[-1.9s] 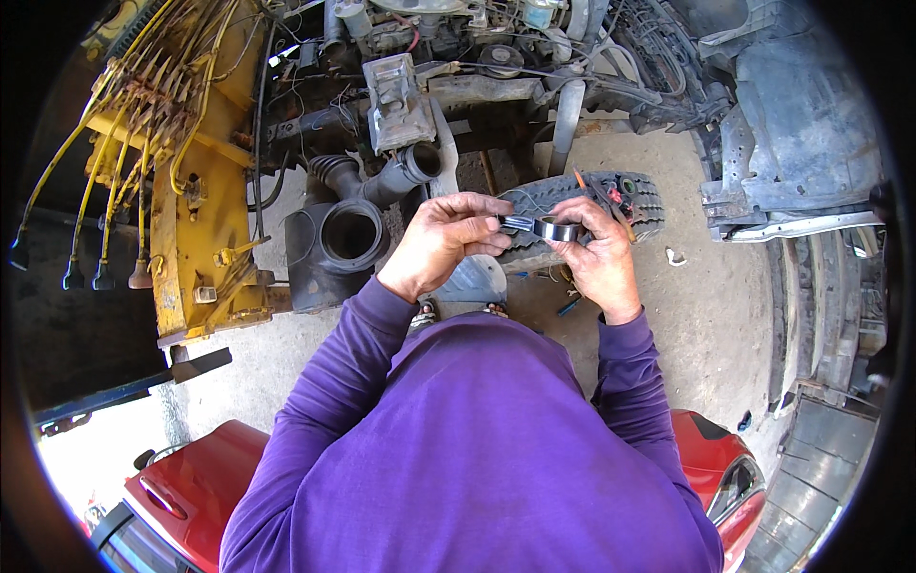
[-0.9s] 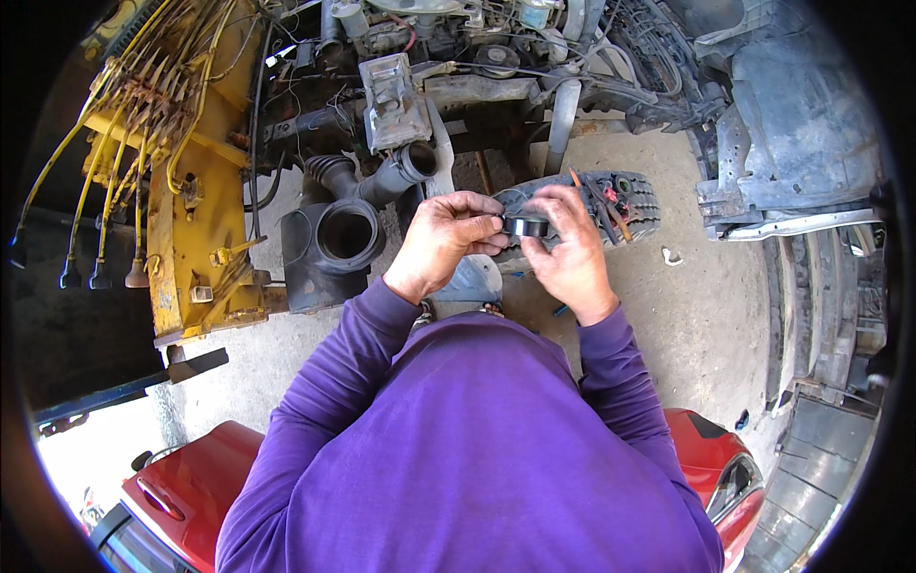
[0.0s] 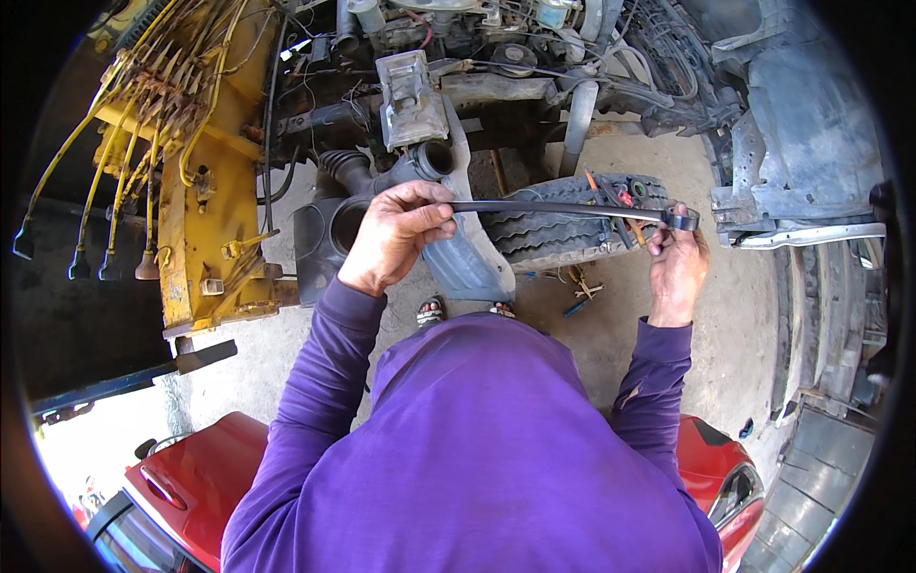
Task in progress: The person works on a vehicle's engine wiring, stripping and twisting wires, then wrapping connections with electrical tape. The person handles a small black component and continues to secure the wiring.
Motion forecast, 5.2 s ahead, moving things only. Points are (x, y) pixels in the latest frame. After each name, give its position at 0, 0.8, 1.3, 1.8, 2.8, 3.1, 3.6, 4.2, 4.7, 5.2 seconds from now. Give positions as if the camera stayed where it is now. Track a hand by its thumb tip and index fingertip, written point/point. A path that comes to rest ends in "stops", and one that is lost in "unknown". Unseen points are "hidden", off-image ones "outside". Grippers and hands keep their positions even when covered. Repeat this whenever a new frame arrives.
roll of black electrical tape: (681, 219) (674, 220) (665, 218) (658, 217) (626, 213) (616, 211) (606, 208) (593, 207) (568, 210) (559, 213)
small black tape-wrapped piece: (445, 208) (475, 212) (482, 210) (494, 212) (503, 206) (508, 209) (516, 208) (521, 209) (529, 211) (529, 214)
left hand: (442, 208)/(445, 198) (474, 217)/(480, 202) (487, 217)/(491, 200) (493, 213)/(496, 198) (501, 211)/(506, 196) (502, 210)/(507, 197) (512, 212)/(515, 198) (517, 210)/(520, 196) (524, 215)/(529, 199) (524, 213)/(528, 201)
right hand: (683, 209)/(673, 205) (675, 206)/(660, 204) (666, 202)/(649, 202) (657, 201)/(641, 202) (629, 197)/(611, 201) (617, 193)/(602, 200) (607, 189)/(593, 199) (593, 190)/(583, 199) (568, 192)/(560, 203) (559, 194)/(553, 207)

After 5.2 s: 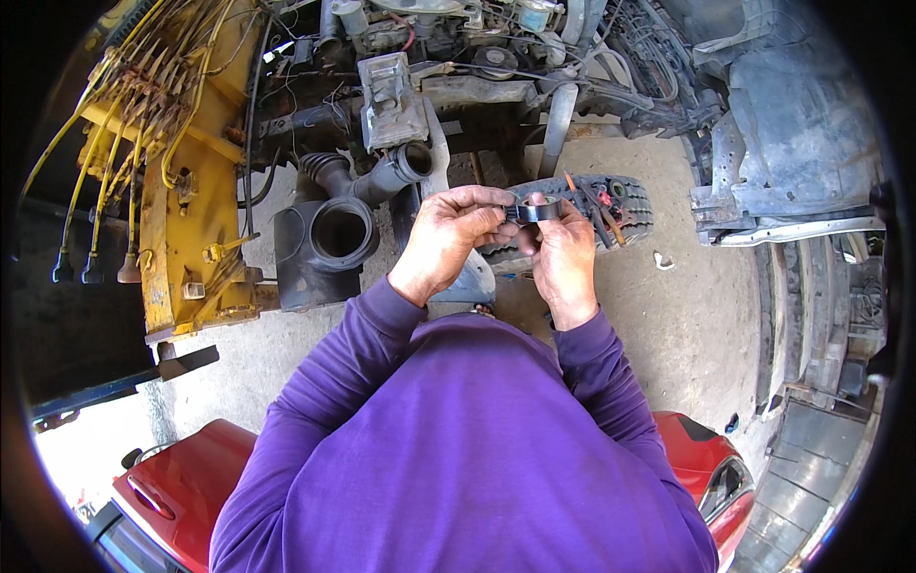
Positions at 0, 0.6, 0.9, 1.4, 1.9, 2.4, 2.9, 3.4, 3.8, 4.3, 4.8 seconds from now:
roll of black electrical tape: (538, 212) (614, 199) (710, 210) (705, 211) (688, 215) (677, 210) (667, 207) (644, 205) (632, 206) (622, 204) (610, 202)
small black tape-wrapped piece: (508, 213) (467, 219) (402, 204) (429, 209) (439, 203) (442, 200) (453, 203) (460, 206) (470, 206) (475, 203) (485, 204)
left hand: (503, 212)/(507, 201) (461, 217)/(460, 207) (396, 205)/(394, 196) (422, 211)/(429, 195) (441, 210)/(449, 199) (448, 204)/(455, 195) (453, 205)/(459, 190) (461, 210)/(467, 198) (467, 212)/(473, 199) (480, 212)/(484, 198) (483, 209)/(485, 195)
right hand: (538, 194)/(532, 207) (611, 202)/(614, 188) (709, 216)/(707, 211) (700, 209)/(694, 202) (682, 209)/(676, 198) (673, 203)/(663, 196) (662, 198)/(653, 192) (642, 196)/(634, 192) (628, 196)/(621, 192) (619, 195)/(611, 190) (607, 192)/(599, 187)

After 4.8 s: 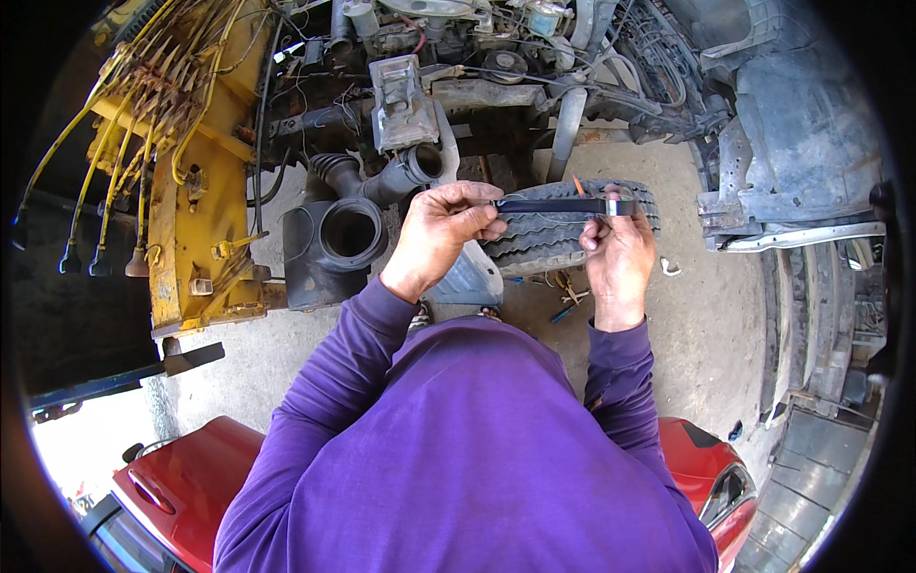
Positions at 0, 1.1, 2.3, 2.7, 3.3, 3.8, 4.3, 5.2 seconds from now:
roll of black electrical tape: (618, 206) (586, 204) (550, 213) (549, 212) (538, 210) (636, 205) (737, 239) (715, 249)
small black tape-wrapped piece: (495, 206) (506, 207) (520, 220) (521, 217) (513, 211) (471, 230) (375, 201) (395, 205)
left hand: (493, 211)/(495, 197) (505, 211)/(508, 196) (506, 213)/(514, 200) (521, 224)/(523, 204) (512, 216)/(513, 202) (463, 230)/(466, 222) (374, 201)/(379, 187) (416, 215)/(422, 200)
right hand: (616, 196)/(608, 191) (583, 192)/(575, 185) (550, 197)/(545, 195) (551, 196)/(546, 198) (538, 208)/(536, 197) (639, 205)/(635, 197) (740, 224)/(734, 219) (724, 230)/(707, 222)

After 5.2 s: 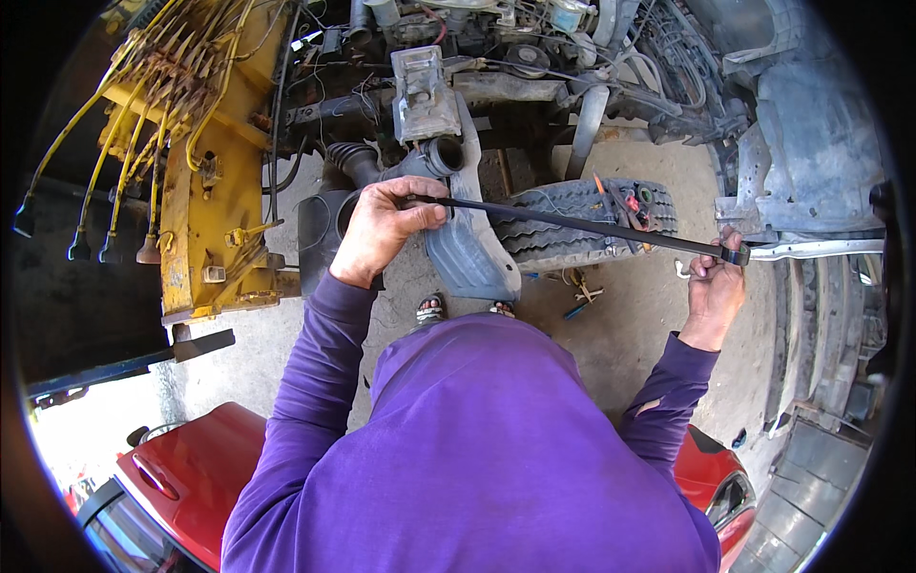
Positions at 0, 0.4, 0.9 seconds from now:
roll of black electrical tape: (733, 255) (722, 244) (702, 221)
left hand: (437, 208)/(443, 194) (434, 211)/(439, 196) (402, 207)/(410, 188)
right hand: (742, 237)/(726, 227) (728, 223)/(710, 213) (706, 197)/(691, 188)

